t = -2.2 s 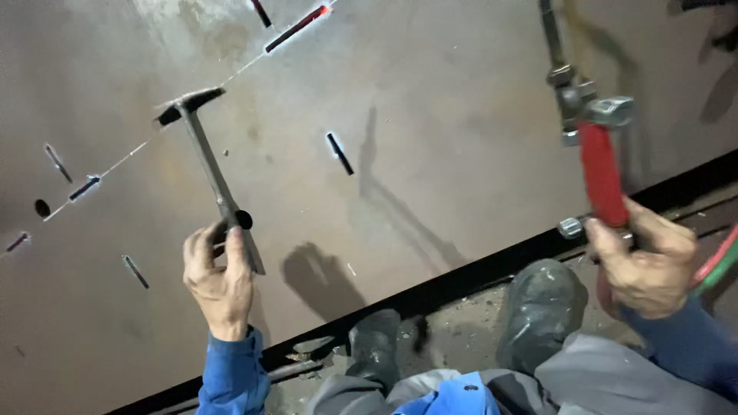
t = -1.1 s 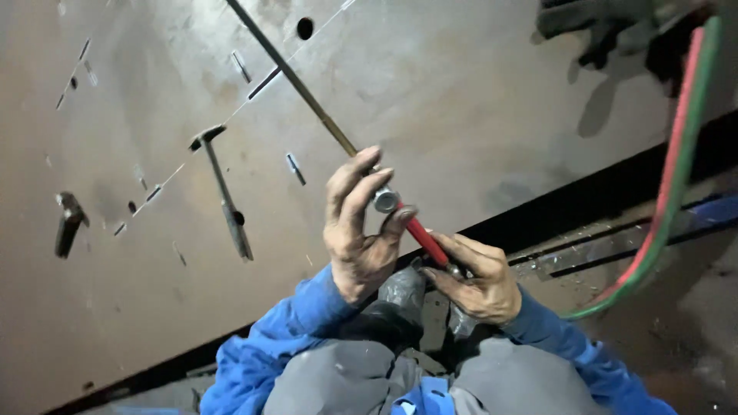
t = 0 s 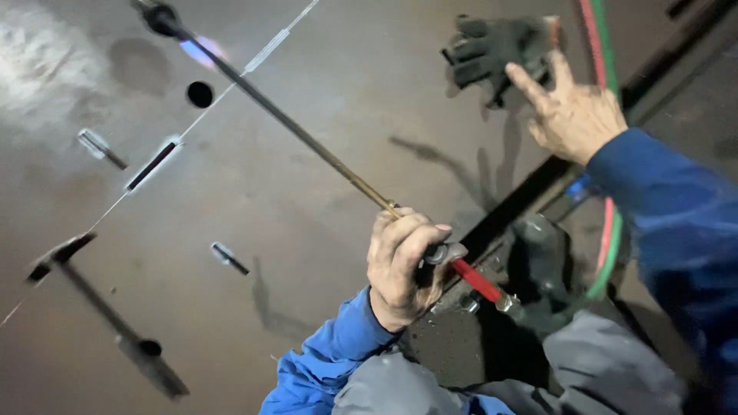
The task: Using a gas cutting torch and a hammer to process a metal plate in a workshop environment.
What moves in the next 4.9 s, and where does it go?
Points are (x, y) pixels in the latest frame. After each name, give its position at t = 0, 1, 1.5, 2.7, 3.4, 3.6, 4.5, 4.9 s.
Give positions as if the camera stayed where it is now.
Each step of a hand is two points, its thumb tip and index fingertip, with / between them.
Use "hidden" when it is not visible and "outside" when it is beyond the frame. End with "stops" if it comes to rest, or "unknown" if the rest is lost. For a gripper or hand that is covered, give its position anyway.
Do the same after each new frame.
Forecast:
gas cutting torch with red handle: (422, 235) (433, 206) (445, 220) (415, 174) (438, 152) stops
left hand: (464, 243)/(440, 228) (450, 229)/(448, 200) (461, 233)/(457, 207) (442, 182)/(426, 158) (466, 158)/(452, 132) stops
right hand: (531, 127)/(511, 67) (618, 2)/outside (513, 234)/(489, 202) (467, 237)/(459, 216) (484, 221)/(479, 213) (482, 221)/(477, 212) stops

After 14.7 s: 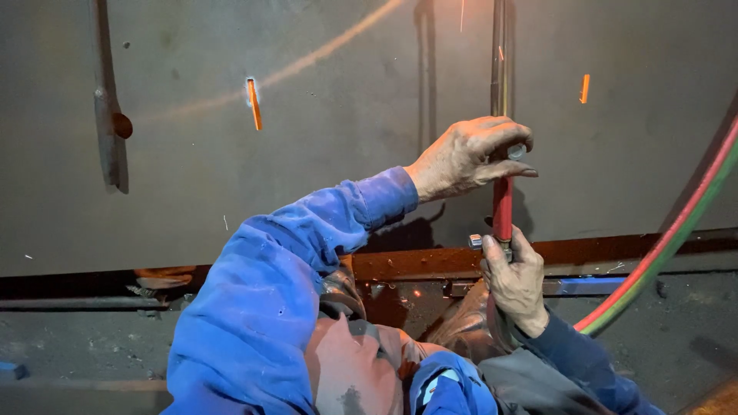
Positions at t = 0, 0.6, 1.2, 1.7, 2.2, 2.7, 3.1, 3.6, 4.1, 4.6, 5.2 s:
left hand: (528, 175)/(525, 142) (528, 175)/(523, 142) (528, 170)/(523, 137) (525, 171)/(523, 137) (526, 172)/(520, 138) (526, 172)/(517, 140) (524, 171)/(513, 140) (522, 171)/(513, 138) (520, 172)/(511, 139) stops

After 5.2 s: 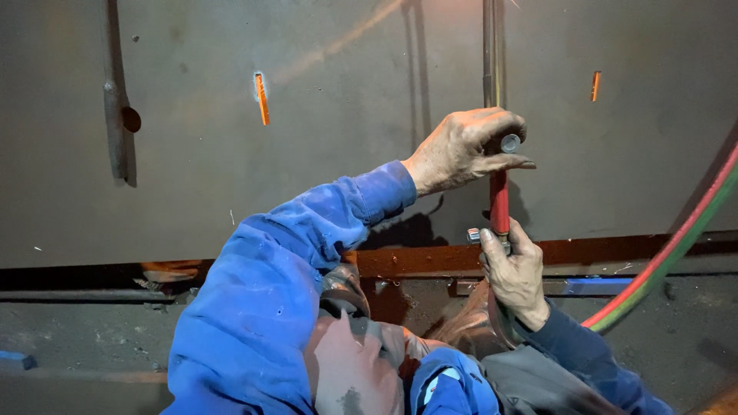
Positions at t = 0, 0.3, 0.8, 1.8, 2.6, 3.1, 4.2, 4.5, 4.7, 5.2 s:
gas cutting torch with red handle: (497, 143) (496, 143) (494, 142) (491, 142) (488, 141) (486, 142) (483, 141) stops
left hand: (527, 169)/(516, 136) (526, 168)/(515, 135) (524, 169)/(513, 136) (520, 168)/(511, 133) (518, 167)/(508, 133) (517, 166)/(505, 131) (514, 165)/(501, 132) stops

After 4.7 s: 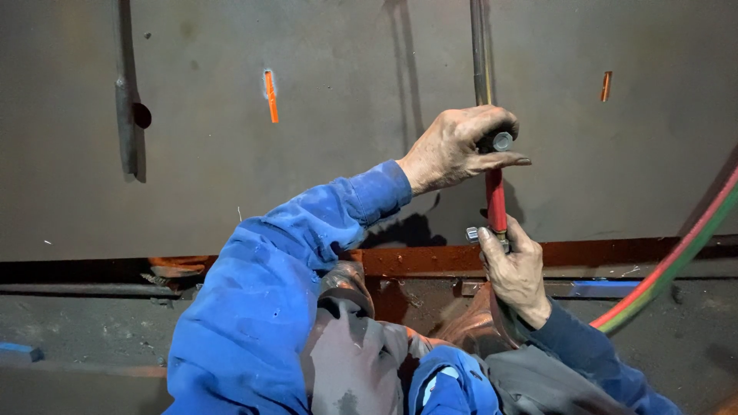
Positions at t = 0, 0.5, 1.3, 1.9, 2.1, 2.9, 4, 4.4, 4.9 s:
left hand: (521, 164)/(510, 131) (519, 164)/(507, 130) (516, 163)/(504, 129) (515, 163)/(503, 128) (515, 163)/(503, 127) (517, 167)/(503, 130) (521, 166)/(493, 132) stops

